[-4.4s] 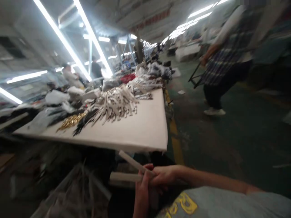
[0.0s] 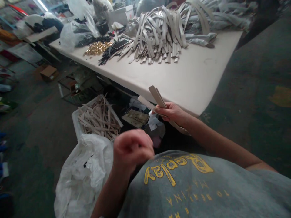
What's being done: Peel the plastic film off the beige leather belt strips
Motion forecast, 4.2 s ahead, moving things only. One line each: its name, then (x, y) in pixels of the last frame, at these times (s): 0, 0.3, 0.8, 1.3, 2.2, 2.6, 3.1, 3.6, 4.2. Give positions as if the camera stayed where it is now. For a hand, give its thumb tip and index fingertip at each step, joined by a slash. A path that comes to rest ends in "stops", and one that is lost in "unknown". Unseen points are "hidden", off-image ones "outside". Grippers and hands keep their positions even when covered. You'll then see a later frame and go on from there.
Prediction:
beige leather belt strip: (157, 110) (160, 111) (148, 114) (155, 118) (157, 125) (155, 124) (158, 126) stops
beige leather belt strip: (165, 109) (161, 111) (155, 111) (165, 117) (164, 122) (167, 123) (175, 124) (170, 122) (169, 125)
beige leather belt strip: (165, 108) (161, 110) (156, 110) (166, 116) (165, 122) (167, 124) (176, 125) (171, 123) (170, 126)
translucent plastic film sleeve: (154, 124) (151, 123) (152, 123) (140, 120) (145, 120) (146, 121) (147, 124) (150, 124) (152, 124)
left hand: (143, 143)/(138, 149) (153, 130)/(153, 127) (155, 126)/(155, 125) (141, 119)/(141, 122) (148, 121)/(148, 123) (157, 125)/(158, 126) (151, 124)/(151, 127) (153, 125)/(152, 127) (156, 126)/(154, 126)
right hand: (155, 109)/(153, 114) (150, 114)/(151, 119) (145, 113)/(147, 117) (157, 119)/(159, 124) (160, 125)/(158, 128) (165, 127)/(160, 124) (166, 127)/(158, 120) (166, 126)/(159, 121) (167, 127)/(160, 125)

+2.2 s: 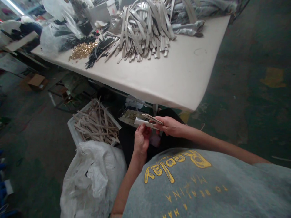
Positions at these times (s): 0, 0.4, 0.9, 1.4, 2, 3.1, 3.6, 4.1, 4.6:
beige leather belt strip: (152, 126) (150, 125) (153, 127) (153, 126) (154, 127) (156, 136) (134, 141) (157, 150) (161, 134)
beige leather belt strip: (159, 122) (162, 123) (169, 124) (164, 122) (164, 125) (178, 139) (165, 128) (152, 116) (167, 116)
beige leather belt strip: (160, 122) (162, 124) (170, 125) (165, 123) (165, 126) (178, 140) (165, 129) (152, 117) (168, 118)
translucent plastic film sleeve: (140, 122) (141, 123) (142, 125) (145, 125) (147, 125) (150, 131) (134, 141) (157, 150) (162, 143)
left hand: (143, 122)/(143, 124) (152, 125)/(153, 126) (147, 125)/(146, 128) (148, 126)/(147, 128) (152, 127)/(149, 127) (133, 120)/(137, 116) (108, 117)/(109, 115) (153, 130)/(151, 124) (165, 133)/(168, 134)
right hand: (154, 126)/(153, 129) (160, 128)/(155, 125) (160, 128)/(152, 122) (160, 127)/(153, 122) (162, 128)/(155, 126) (171, 144)/(168, 145) unknown

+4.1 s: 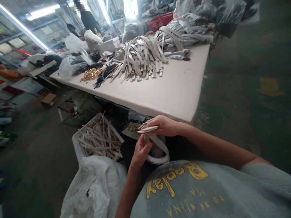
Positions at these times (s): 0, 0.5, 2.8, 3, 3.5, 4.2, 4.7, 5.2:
beige leather belt strip: (157, 160) (161, 145) hidden hidden hidden hidden hidden hidden
beige leather belt strip: (150, 128) (162, 128) (156, 144) (150, 151) (145, 162) (145, 156) (145, 143) (146, 137)
beige leather belt strip: (151, 129) (163, 129) (156, 143) (151, 151) (151, 157) (150, 152) (147, 137) (150, 132)
translucent plastic film sleeve: (157, 160) (163, 154) hidden hidden hidden hidden hidden hidden
translucent plastic film sleeve: hidden hidden hidden hidden hidden hidden (98, 159) (131, 151)
left hand: (152, 141)/(151, 135) (164, 143)/(168, 145) (141, 160)/(130, 149) (141, 148)/(139, 144) (133, 163)/(135, 164) (105, 212)/(107, 210) (93, 170)/(94, 170) (122, 142)/(123, 142)
right hand: (147, 135)/(142, 135) (154, 133)/(150, 134) (147, 155)/(145, 154) (145, 164)/(145, 164) (144, 165)/(152, 169) (143, 160)/(150, 164) (142, 142)/(142, 153) (145, 134)/(143, 144)

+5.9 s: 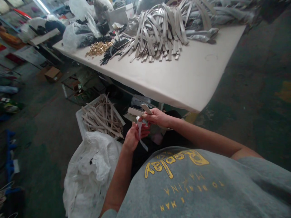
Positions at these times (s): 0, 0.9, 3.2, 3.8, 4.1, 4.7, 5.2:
beige leather belt strip: (145, 115) (153, 109) (148, 106) (154, 124) stops
beige leather belt strip: (150, 113) (156, 106) (150, 104) (160, 127) (158, 127) stops
translucent plastic film sleeve: (140, 133) (140, 121) (150, 127) (142, 121) (142, 121) (147, 122) (149, 125)
left hand: (135, 121)/(144, 124) (130, 140)/(131, 141) unknown
right hand: (141, 116)/(140, 122) (147, 109)/(149, 113) (146, 107)/(149, 112) (159, 129)/(160, 133) (158, 128)/(159, 132) (160, 126)/(154, 120) (159, 126)/(153, 122)

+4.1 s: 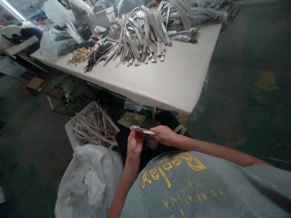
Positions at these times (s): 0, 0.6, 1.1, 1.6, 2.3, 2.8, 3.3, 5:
beige leather belt strip: (145, 130) (145, 129) (145, 131) (147, 130) (146, 130) (147, 130) (147, 129) (118, 125)
beige leather belt strip: (151, 133) (150, 131) (149, 133) (160, 131) (153, 130) (159, 130) (155, 129) (175, 141)
translucent plastic film sleeve: (134, 128) (139, 128) (141, 131) (138, 130) (142, 130) (140, 131) (141, 129) (118, 125)
left hand: (134, 126)/(135, 128) (144, 131)/(145, 130) (146, 131)/(145, 131) (143, 131)/(142, 130) (147, 131)/(145, 131) (145, 130)/(143, 131) (146, 129)/(145, 130) (99, 113)/(94, 109)
right hand: (150, 134)/(153, 137) (152, 132)/(145, 126) (151, 133)/(145, 129) (159, 131)/(151, 125) (154, 130)/(147, 124) (156, 130)/(148, 124) (153, 130)/(148, 124) (170, 145)/(166, 144)

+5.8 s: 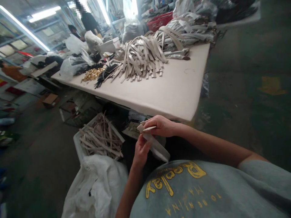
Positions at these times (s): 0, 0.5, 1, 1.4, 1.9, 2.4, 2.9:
beige leather belt strip: (158, 151) (157, 142) hidden hidden hidden hidden hidden
beige leather belt strip: (151, 128) (158, 132) (159, 133) (153, 144) (141, 161) (142, 155) (141, 151)
left hand: (151, 139)/(151, 133) (159, 143)/(162, 142) unknown
right hand: (145, 131)/(145, 135) (147, 136)/(146, 136) (152, 134)/(150, 135) (147, 149)/(150, 154) (147, 164)/(154, 166) (145, 162)/(151, 165) (144, 156)/(149, 161)

